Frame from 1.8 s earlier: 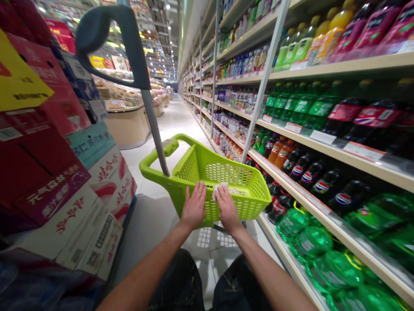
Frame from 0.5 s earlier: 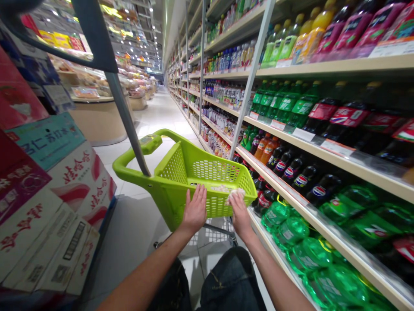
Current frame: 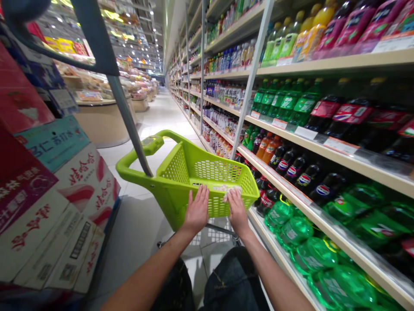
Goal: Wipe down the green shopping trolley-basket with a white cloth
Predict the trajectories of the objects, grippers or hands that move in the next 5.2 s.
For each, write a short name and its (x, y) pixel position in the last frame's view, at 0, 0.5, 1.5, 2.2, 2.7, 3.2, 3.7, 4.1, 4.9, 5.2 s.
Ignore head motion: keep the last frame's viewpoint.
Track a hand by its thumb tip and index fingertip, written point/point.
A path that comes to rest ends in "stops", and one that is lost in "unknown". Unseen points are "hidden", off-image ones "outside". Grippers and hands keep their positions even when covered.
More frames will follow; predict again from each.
white cloth: (232, 192) (223, 191) (205, 190) (188, 187) (155, 179) (163, 182) (187, 186) (197, 188) (225, 192) (245, 193)
left hand: (206, 209)/(208, 190) (198, 206)/(200, 188) (184, 203)/(185, 185) (161, 199)/(162, 182) (149, 191)/(144, 173) (151, 193)/(145, 174) (171, 197)/(173, 180) (185, 200)/(187, 185) (204, 207)/(206, 189) (206, 208)/(208, 190)
right hand: (236, 205)/(230, 193) (224, 202)/(217, 189) (207, 203)/(199, 189) (192, 200)/(181, 186) (157, 192)/(149, 180) (170, 195)/(160, 181) (195, 199)/(184, 186) (203, 201)/(193, 189) (230, 203)/(222, 192) (241, 205)/(235, 192)

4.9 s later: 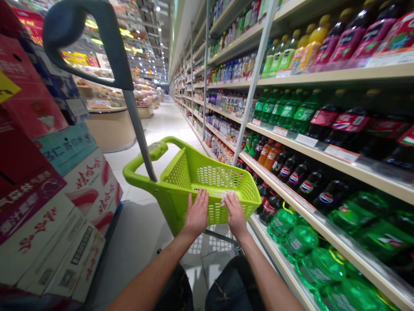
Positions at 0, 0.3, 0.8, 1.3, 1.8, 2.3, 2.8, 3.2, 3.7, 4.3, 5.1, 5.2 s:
white cloth: (228, 198) (247, 199) (233, 198) (211, 198) (219, 192) (195, 186) (164, 177) (176, 182) (183, 200) (192, 191) (193, 201) (191, 195)
left hand: (207, 212)/(209, 194) (209, 213)/(211, 195) (211, 214)/(213, 197) (199, 209)/(201, 193) (194, 203)/(196, 189) (150, 193)/(151, 175) (153, 190)/(158, 178) (156, 193)/(169, 181) (159, 191)/(172, 179) (168, 196)/(178, 181) (173, 200)/(182, 185) (170, 196)/(178, 182)
right hand: (232, 209)/(225, 198) (244, 211)/(238, 198) (237, 212)/(229, 199) (216, 210)/(208, 197) (222, 201)/(215, 189) (200, 194)/(191, 185) (165, 193)/(154, 187) (172, 205)/(162, 199) (181, 214)/(172, 209) (190, 210)/(181, 202) stops

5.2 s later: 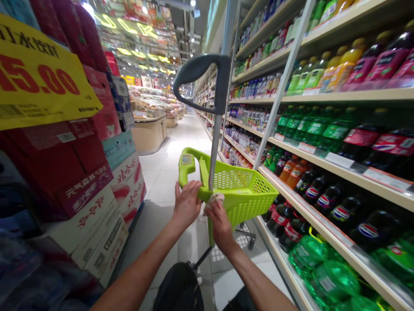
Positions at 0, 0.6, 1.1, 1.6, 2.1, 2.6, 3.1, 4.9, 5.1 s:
green shopping trolley-basket: (226, 187) (225, 188) (225, 189) (224, 188) (225, 187) (226, 187) (226, 189) hidden (225, 215)
white cloth: (214, 200) (208, 147) (213, 129) (215, 146) (220, 159) (220, 211) (210, 194) hidden (261, 211)
left hand: (197, 198)/(204, 186) (191, 201)/(200, 185) (191, 202)/(201, 186) (196, 202)/(203, 186) (199, 202)/(206, 186) (200, 203)/(206, 186) (195, 196)/(200, 186) (207, 257)/(211, 229) (210, 198)/(209, 178)
right hand: (212, 217)/(207, 207) (209, 171)/(198, 165) (213, 157)/(201, 151) (216, 168)/(204, 163) (218, 179)/(208, 171) (217, 225)/(212, 215) (211, 213)/(204, 199) unknown

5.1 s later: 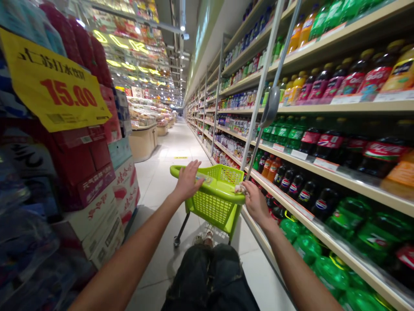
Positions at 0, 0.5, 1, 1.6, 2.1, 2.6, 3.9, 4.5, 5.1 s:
green shopping trolley-basket: (214, 192) (213, 197) (215, 200) (215, 201) (215, 199) (217, 198) (221, 198) stops
white cloth: (240, 188) (243, 191) (253, 198) (239, 191) (244, 193) (248, 201) (234, 190) (230, 188) (210, 183)
left hand: (203, 179)/(202, 167) (213, 188)/(209, 178) (219, 192)/(213, 182) (221, 193)/(214, 182) (252, 199)/(248, 186) (249, 210)/(254, 194) (231, 197)/(236, 191) (227, 195)/(232, 189) (210, 191)/(214, 183)
right hand: (248, 194)/(240, 184) (245, 201)/(236, 190) (252, 206)/(244, 193) (244, 207)/(234, 193) (242, 205)/(247, 184) (251, 205)/(247, 192) (243, 199)/(242, 188) (247, 201)/(249, 185) (243, 202)/(240, 189)

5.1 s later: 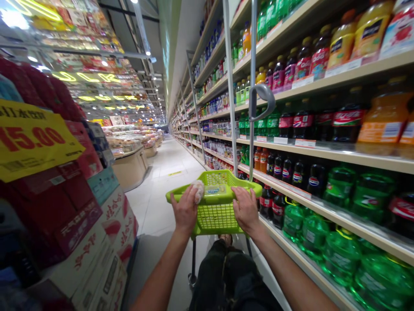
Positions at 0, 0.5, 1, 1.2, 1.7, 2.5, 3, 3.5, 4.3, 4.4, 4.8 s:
white cloth: (198, 190) (209, 189) (194, 190) (210, 187) (190, 188) (207, 183) (195, 183) (189, 188) (186, 186) (202, 184) (188, 190)
left hand: (199, 199)/(202, 189) (209, 201)/(212, 193) (193, 198)/(197, 192) (218, 201)/(221, 196) (195, 195)/(199, 191) (203, 197)/(208, 191) (194, 197)/(200, 190) (190, 199)/(197, 190) (188, 195)/(193, 187) (197, 195)/(203, 187) (184, 192)/(190, 187)
right hand: (235, 200)/(230, 188) (229, 199)/(224, 189) (229, 199)/(222, 190) (229, 198)/(223, 190) (222, 196)/(217, 186) (226, 192)/(221, 182) stops

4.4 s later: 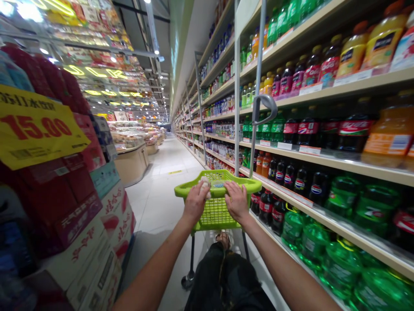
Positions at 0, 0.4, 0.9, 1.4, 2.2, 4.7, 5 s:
green shopping trolley-basket: (216, 199) (214, 199) (210, 193) (208, 185) (203, 187) (213, 188) (213, 188)
white cloth: (205, 184) (190, 189) (200, 184) (203, 184) (216, 184) (221, 193) (237, 192)
left hand: (199, 195)/(205, 187) (186, 191)/(192, 187) (200, 188)/(204, 185) (206, 187)/(209, 182) (215, 189)/(217, 182) (218, 195)/(219, 188) (238, 197)/(242, 193)
right hand: (227, 195)/(223, 185) (228, 195)/(224, 185) (228, 184)/(227, 177) (229, 180)/(226, 176) (241, 182)/(237, 179) (261, 228)/(260, 212) (234, 202)/(242, 188)

